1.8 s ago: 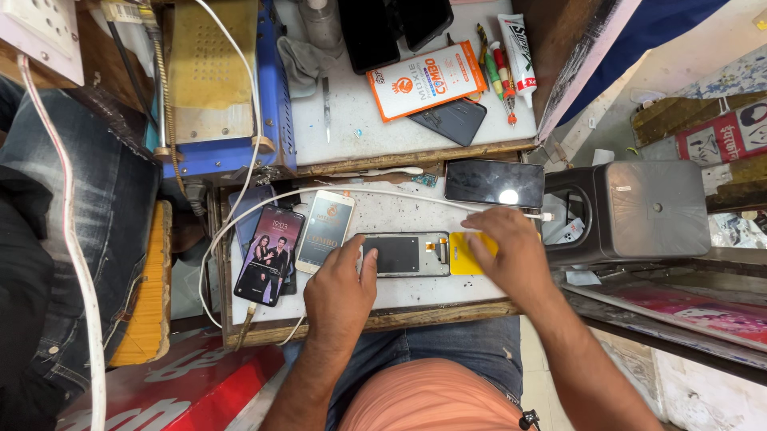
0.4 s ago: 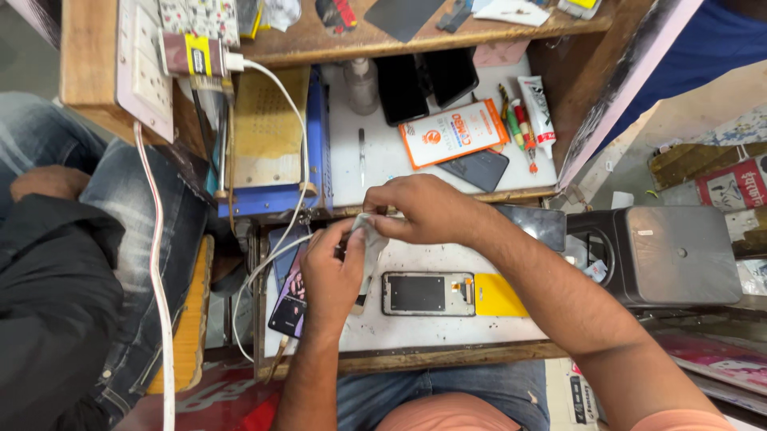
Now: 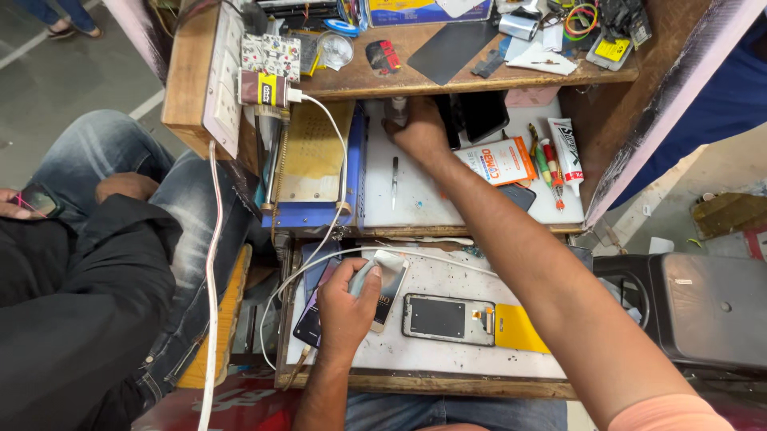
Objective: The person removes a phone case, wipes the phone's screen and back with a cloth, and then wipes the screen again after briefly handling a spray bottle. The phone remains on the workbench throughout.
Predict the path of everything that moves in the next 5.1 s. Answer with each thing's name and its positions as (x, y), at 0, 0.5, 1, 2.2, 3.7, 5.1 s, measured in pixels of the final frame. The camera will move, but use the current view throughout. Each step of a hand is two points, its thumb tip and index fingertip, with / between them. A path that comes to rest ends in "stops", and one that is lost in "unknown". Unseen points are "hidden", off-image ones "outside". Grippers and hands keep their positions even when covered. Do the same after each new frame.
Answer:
grey cleaning cloth: (374, 271) (384, 199) (428, 217) (388, 218) hidden (405, 300)
clear spray bottle: (397, 113) (435, 200) (441, 227) (434, 207) (403, 145) (403, 145)
left hand: (375, 271)/(370, 268) (376, 201)/(372, 184) (419, 199)/(435, 194) (369, 212)/(378, 202) (425, 299)/(433, 296) (406, 303)/(402, 296)
right hand: (371, 112)/(394, 71) (425, 210)/(440, 156) (425, 230)/(444, 197) (409, 216)/(433, 174) (487, 353)/(488, 287) (482, 352)/(484, 293)

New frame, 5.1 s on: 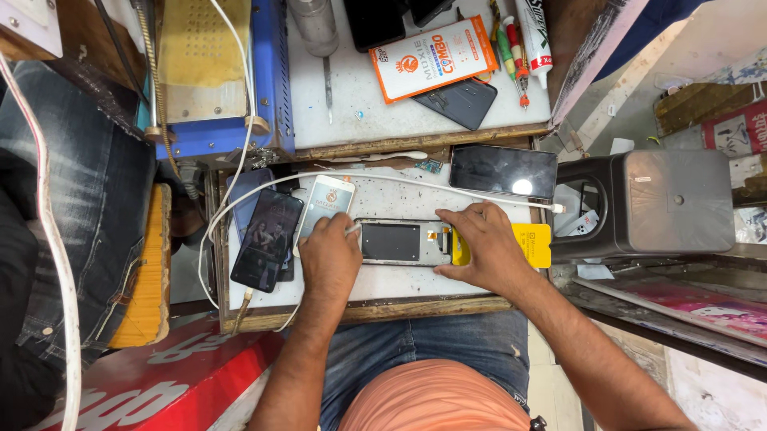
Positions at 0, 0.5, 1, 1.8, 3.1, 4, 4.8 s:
grey cleaning cloth: (354, 229) (361, 241) hidden hidden hidden (392, 256) (394, 263)
black phone screen with yellow backing: (503, 245) (503, 245) (503, 245) (503, 245) (503, 245) (499, 242) (361, 213)
left hand: (356, 231)/(351, 225) (357, 246)/(357, 239) (397, 273)/(411, 261) (364, 270)/(375, 259) (354, 235)/(355, 223) (386, 263)/(390, 250) (381, 234)/(380, 238)
right hand: (440, 274)/(439, 212) (442, 273)/(441, 212) (442, 273)/(440, 211) (453, 274)/(439, 218) (446, 270)/(441, 214) (485, 268)/(477, 214) (482, 226)/(476, 202)

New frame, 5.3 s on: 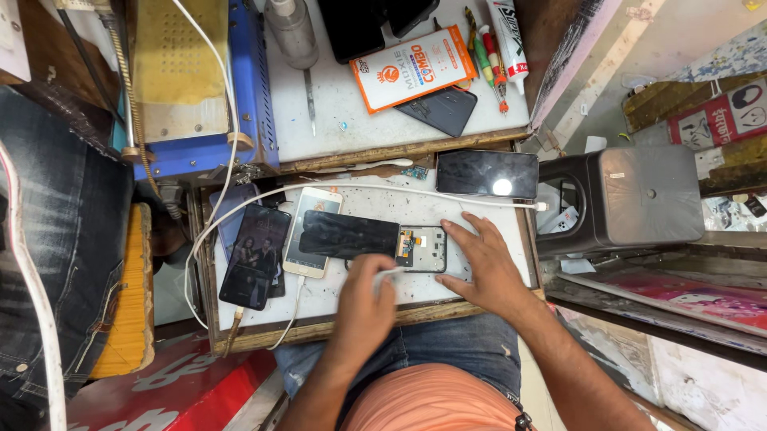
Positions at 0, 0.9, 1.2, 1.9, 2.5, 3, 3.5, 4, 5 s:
grey cleaning cloth: (387, 277) hidden hidden (427, 272) (410, 279) (340, 160) (312, 143) stops
black phone screen with yellow backing: (349, 237) (349, 237) (349, 237) (349, 237) (349, 237) (349, 237) (363, 239) (405, 242) (412, 242)
left hand: (389, 276)/(388, 266) (440, 275)/(442, 270) (437, 245)/(441, 236) (429, 277)/(429, 274) (396, 266)/(403, 250) (323, 172)/(297, 137) (351, 265)/(366, 217) (391, 273)/(398, 233) (401, 274)/(408, 235)
right hand: (442, 281)/(445, 224) (444, 277)/(454, 218) (441, 277)/(456, 218) (442, 287)/(443, 225) (450, 269)/(436, 261) (429, 294)/(429, 240) (451, 269)/(443, 215) (480, 238)/(481, 238) (459, 263)/(455, 243)

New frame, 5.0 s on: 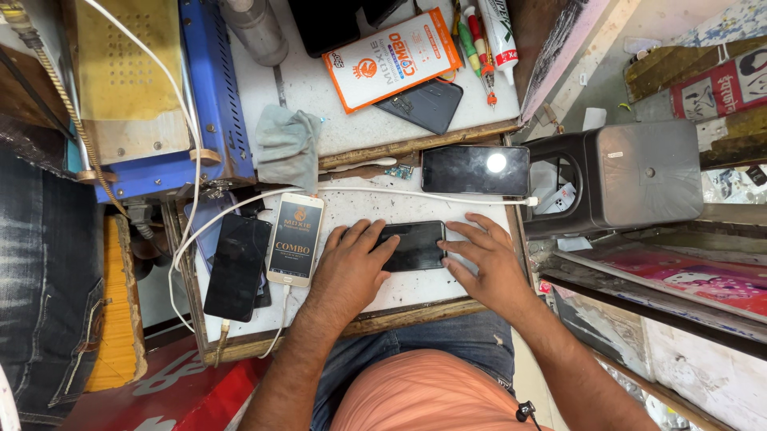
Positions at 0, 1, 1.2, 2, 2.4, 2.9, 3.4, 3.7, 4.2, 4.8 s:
grey cleaning cloth: (289, 146) (289, 146) (289, 146) (291, 129) (380, 207) (344, 236) (269, 227) (257, 158) (334, 160) (309, 194)
clear spray bottle: (255, 29) (255, 29) (255, 29) (255, 29) (255, 29) (255, 29) (241, 7) (338, 151) (366, 181) (355, 160)
phone body with open frame: (399, 248) (391, 263) (393, 265) (393, 258) (398, 264) stops
black phone screen with yellow backing: (399, 247) (433, 255) (397, 264) (393, 257) (398, 264) stops
left hand: (390, 279)/(395, 239) (349, 278)/(321, 235) (345, 279)/(335, 253) (323, 144)/(291, 140) (355, 226)/(360, 215) (331, 244)/(333, 239) (243, 213)/(248, 208) (240, 157)/(238, 150) (324, 171)/(332, 152) (283, 200)/(289, 192)
right hand: (448, 266)/(444, 246) (442, 285)/(425, 221) (433, 283)/(409, 234) (420, 277)/(420, 248) (395, 249)/(403, 198) (352, 217)/(352, 219) (204, 31)/outside (312, 177)/(318, 100) (338, 208)/(356, 164) (324, 191)/(348, 129)

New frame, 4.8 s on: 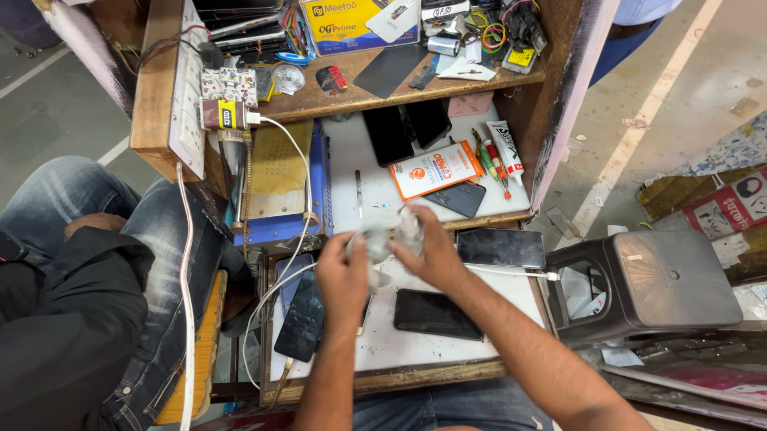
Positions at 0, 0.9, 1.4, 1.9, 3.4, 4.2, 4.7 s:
grey cleaning cloth: (375, 248) (409, 324) (407, 293) (406, 292) (399, 319) (473, 338) (477, 337)
clear spray bottle: (407, 231) (372, 168) stops
left hand: (362, 243)/(365, 241) (411, 330)/(411, 317) (414, 306)/(414, 298) (402, 313)/(404, 290) (399, 343)/(400, 319) (464, 359)/(470, 334) (474, 358)/(479, 332)
right hand: (388, 242)/(410, 198) (481, 281)/(477, 255) (483, 348)/(487, 293) stops

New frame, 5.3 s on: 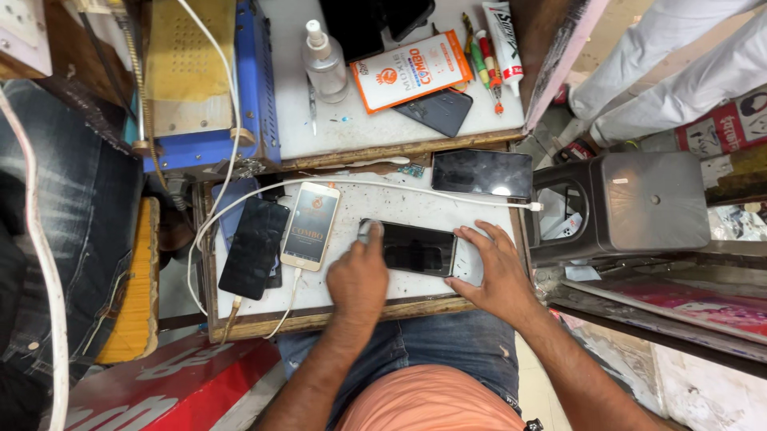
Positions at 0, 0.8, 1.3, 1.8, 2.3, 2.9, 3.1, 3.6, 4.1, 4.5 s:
grey cleaning cloth: (368, 229) (358, 238) (432, 276) (440, 272) (442, 267) (429, 250) (359, 233) (367, 229) (353, 260) (425, 270)
left hand: (377, 253)/(378, 224) (358, 262)/(360, 233) (427, 294)/(434, 268) (434, 294)/(442, 267) (439, 290)/(444, 259) (430, 278)/(435, 243) (367, 260)/(364, 225) (372, 255)/(374, 222) (356, 289)/(355, 255) (423, 298)/(431, 268)

